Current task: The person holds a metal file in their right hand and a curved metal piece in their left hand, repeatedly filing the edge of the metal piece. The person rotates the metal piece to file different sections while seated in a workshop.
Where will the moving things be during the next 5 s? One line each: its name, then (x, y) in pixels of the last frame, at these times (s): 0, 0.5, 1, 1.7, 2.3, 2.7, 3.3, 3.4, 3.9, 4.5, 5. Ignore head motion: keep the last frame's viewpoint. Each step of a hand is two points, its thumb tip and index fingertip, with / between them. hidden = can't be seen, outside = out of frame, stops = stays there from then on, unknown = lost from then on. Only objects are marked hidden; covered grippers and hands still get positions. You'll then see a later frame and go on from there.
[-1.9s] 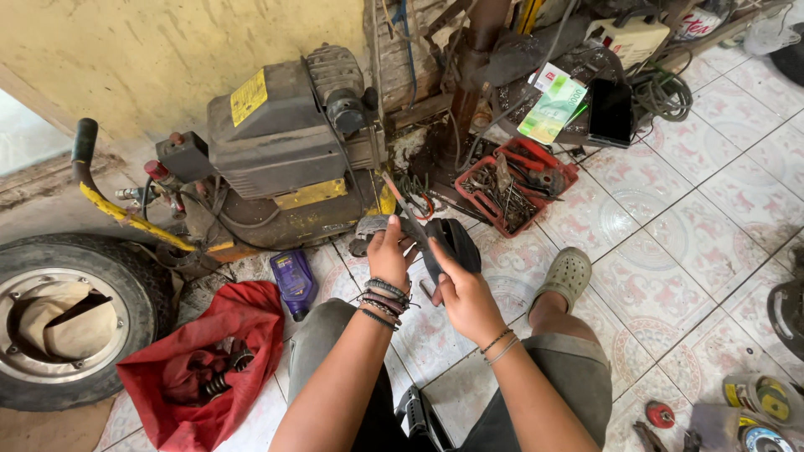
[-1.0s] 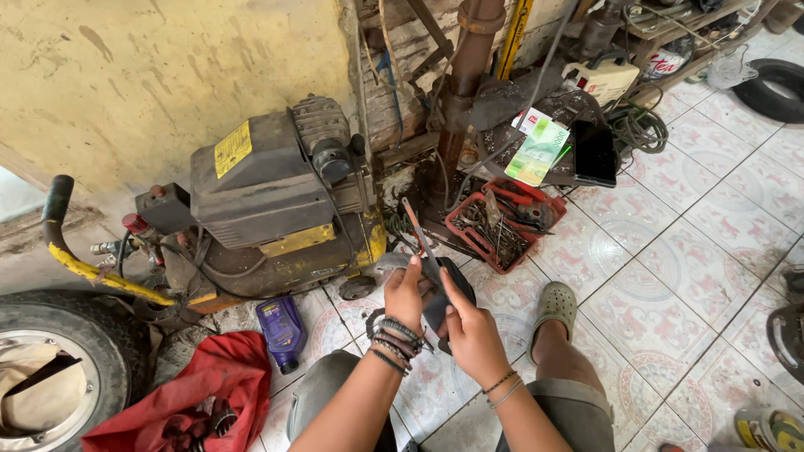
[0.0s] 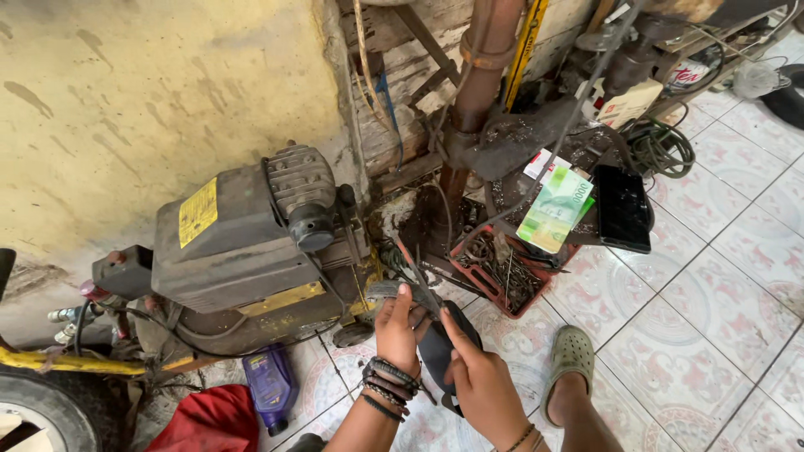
thin saw blade with orange tip: (422, 281) (425, 280) (430, 286) (430, 295) (417, 307) (428, 302) (403, 315) (408, 334) (435, 352) outside (397, 415)
curved gray metal brake shoe: (400, 290) (402, 295) (405, 303) (409, 330) (385, 320) (408, 323) (362, 308) (324, 290) (396, 300) (395, 390) (391, 374)
left hand: (404, 285)/(404, 315) (410, 293)/(404, 321) (418, 305)/(421, 330) (431, 336)/(421, 369) (402, 318)/(401, 350) (427, 329)/(432, 347) (375, 303)/(389, 332) (327, 284)/(340, 306) (401, 327)/(408, 314) (394, 390)/(398, 404) (402, 384)/(402, 391)
right hand: (457, 359)/(444, 308) (455, 360)/(448, 310) (464, 374)/(456, 318) (466, 392)/(459, 334) (463, 402)/(448, 344) (474, 398)/(454, 341) (464, 412)/(438, 356) (475, 419)/(452, 361) (473, 439)/(462, 389) outside outside/(421, 448)

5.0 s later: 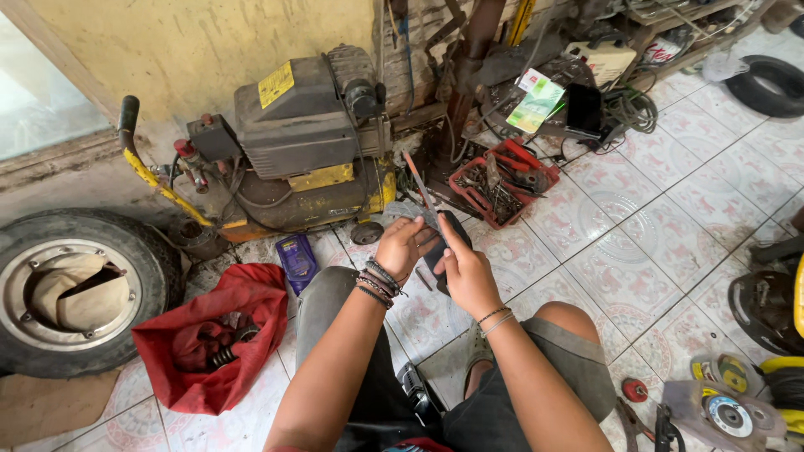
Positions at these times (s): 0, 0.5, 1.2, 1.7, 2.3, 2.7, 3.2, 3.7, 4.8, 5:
thin saw blade with orange tip: (426, 196) (420, 182) (430, 172) (432, 171) (427, 171) (430, 169) (432, 173) (429, 173) (408, 186) (425, 171)
curved gray metal brake shoe: (412, 212) (398, 189) (416, 204) (416, 206) (408, 203) (413, 211) (413, 213) (410, 206) (381, 194) (410, 202)
left hand: (420, 218)/(419, 226) (404, 191)/(410, 199) (426, 214)/(428, 216) (425, 214)/(428, 217) (420, 213)/(424, 213) (425, 224)/(427, 223) (426, 224)/(428, 226) (425, 213)/(427, 216) (385, 195)/(391, 205) (422, 209)/(423, 218)
right hand: (449, 255)/(439, 217) (451, 236)/(437, 202) (455, 221)/(442, 189) (455, 223)/(443, 190) (455, 225)/(442, 191) (455, 221)/(443, 188) (456, 225)/(444, 193) (453, 225)/(442, 192) (446, 237)/(428, 206) (451, 223)/(438, 191)

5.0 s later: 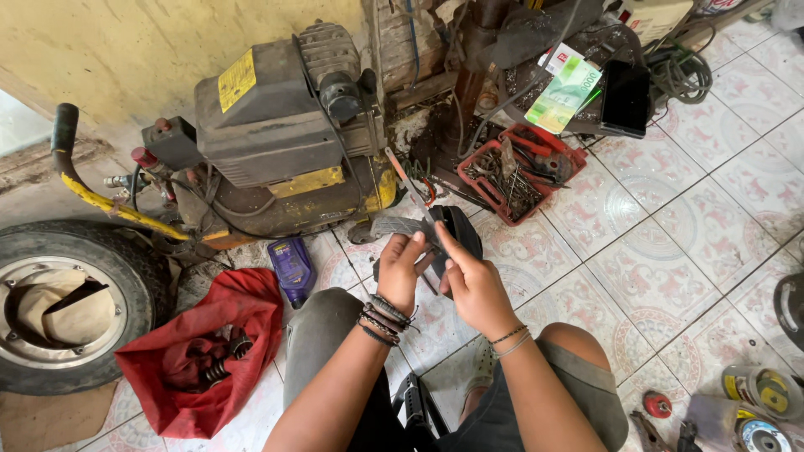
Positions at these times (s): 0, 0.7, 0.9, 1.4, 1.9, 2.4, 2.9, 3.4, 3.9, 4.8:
thin saw blade with orange tip: (418, 200) (424, 202) (405, 219) (412, 206) (424, 198) (423, 199) (402, 220) (415, 211) (434, 205) (411, 223)
curved gray metal brake shoe: (404, 226) (411, 228) (374, 216) (392, 220) (411, 227) (412, 229) (375, 218) (396, 220) (421, 231) (381, 224)
left hand: (419, 236)/(420, 245) (425, 239)/(426, 244) (381, 217)/(390, 224) (405, 222)/(412, 224) (428, 245)/(429, 242) (427, 244)/(430, 240) (379, 222)/(386, 233) (406, 221)/(410, 230) (433, 244)/(434, 251) (386, 224)/(391, 237)
right hand: (451, 265)/(435, 226) (458, 266)/(440, 226) (453, 282)/(431, 245) (456, 273)/(436, 234) (462, 265)/(444, 226) (455, 265)/(441, 225) (449, 282)/(427, 246) (456, 279)/(438, 239) (465, 268)/(449, 227) (453, 286)/(431, 248)

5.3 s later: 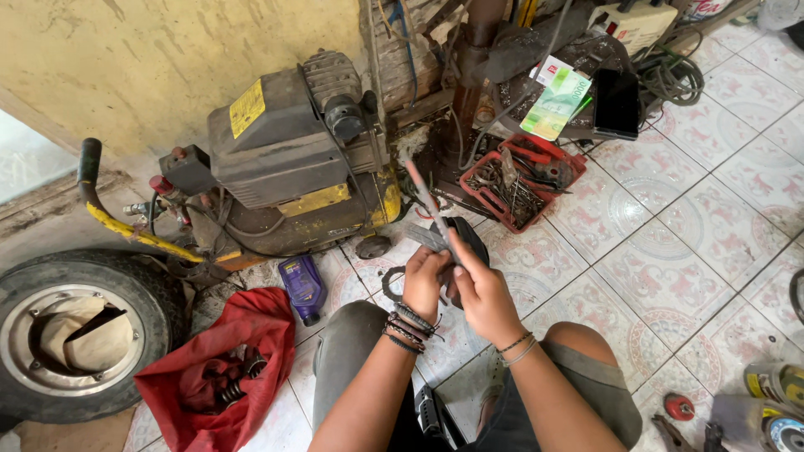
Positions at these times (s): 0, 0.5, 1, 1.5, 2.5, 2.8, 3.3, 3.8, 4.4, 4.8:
thin saw blade with orange tip: (433, 211) (476, 193) (423, 237) (445, 242) (393, 224) (354, 219) (381, 206) (381, 205) (384, 203) (386, 200)
curved gray metal brake shoe: (427, 239) (419, 235) (401, 238) (416, 244) (377, 223) (344, 224) (352, 212) (352, 212) (349, 207) (364, 213)
left hand: (448, 253)/(447, 260) (433, 249)/(439, 228) (412, 242)/(417, 251) (433, 249)/(437, 258) (386, 220)/(390, 239) (358, 224)/(362, 238) (361, 214)/(363, 228) (361, 214)/(361, 224) (361, 207)/(360, 219) (378, 212)/(378, 224)
right hand: (465, 272)/(451, 232) (493, 270)/(493, 233) (468, 300)/(448, 263) (487, 313)/(467, 270) (452, 291)/(420, 251) (426, 275)/(392, 240) (452, 257)/(416, 225) (450, 253)/(416, 222) stops

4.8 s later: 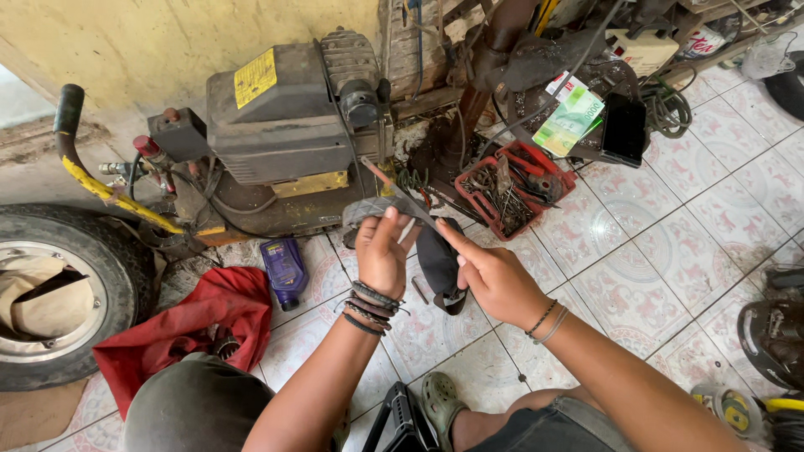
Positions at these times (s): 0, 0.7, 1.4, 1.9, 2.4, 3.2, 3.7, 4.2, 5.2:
thin saw blade with orange tip: (406, 198) (406, 199) (414, 188) (410, 205) (411, 201) (423, 188) (423, 192) (418, 194) (404, 192)
curved gray metal brake shoe: (378, 207) (373, 203) (414, 227) (349, 189) (360, 191) (421, 223) (395, 206) (384, 195) (384, 201)
left hand: (393, 209)/(390, 220) (389, 207)/(386, 212) (437, 240)/(433, 246) (362, 191)/(362, 203) (373, 195)/(373, 201) (442, 225)/(439, 235) (414, 200)/(413, 214) (396, 196)/(396, 212) (392, 200)/(391, 217)
right hand: (467, 261)/(440, 225) (468, 260)/(441, 224) (467, 250)/(443, 214) (474, 262)/(445, 228) (478, 265)/(450, 229) (476, 254)/(453, 213) (482, 259)/(456, 223) (478, 260)/(452, 224) (467, 260)/(439, 222)

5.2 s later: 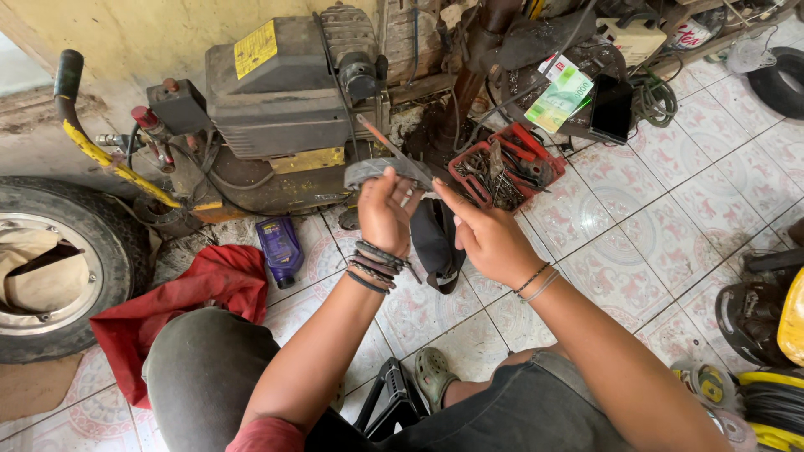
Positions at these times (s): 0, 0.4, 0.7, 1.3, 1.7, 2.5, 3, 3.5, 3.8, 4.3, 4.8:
thin saw blade with orange tip: (402, 157) (414, 145) (407, 158) (407, 158) (418, 151) (410, 158) (412, 156) (413, 156) (405, 165) stops
curved gray metal brake shoe: (382, 168) (417, 189) (372, 159) (370, 157) (421, 191) (384, 169) (403, 183) (414, 193) (364, 163) (361, 159) (378, 167)
left hand: (389, 168)/(388, 185) (434, 195)/(429, 207) (383, 159)/(379, 175) (385, 160)/(383, 173) (439, 197)/(433, 207) (399, 169)/(395, 184) (419, 181)/(417, 195) (435, 197)/(431, 210) (378, 162)/(374, 179) (374, 157)/(371, 174) (391, 165)/(388, 185)

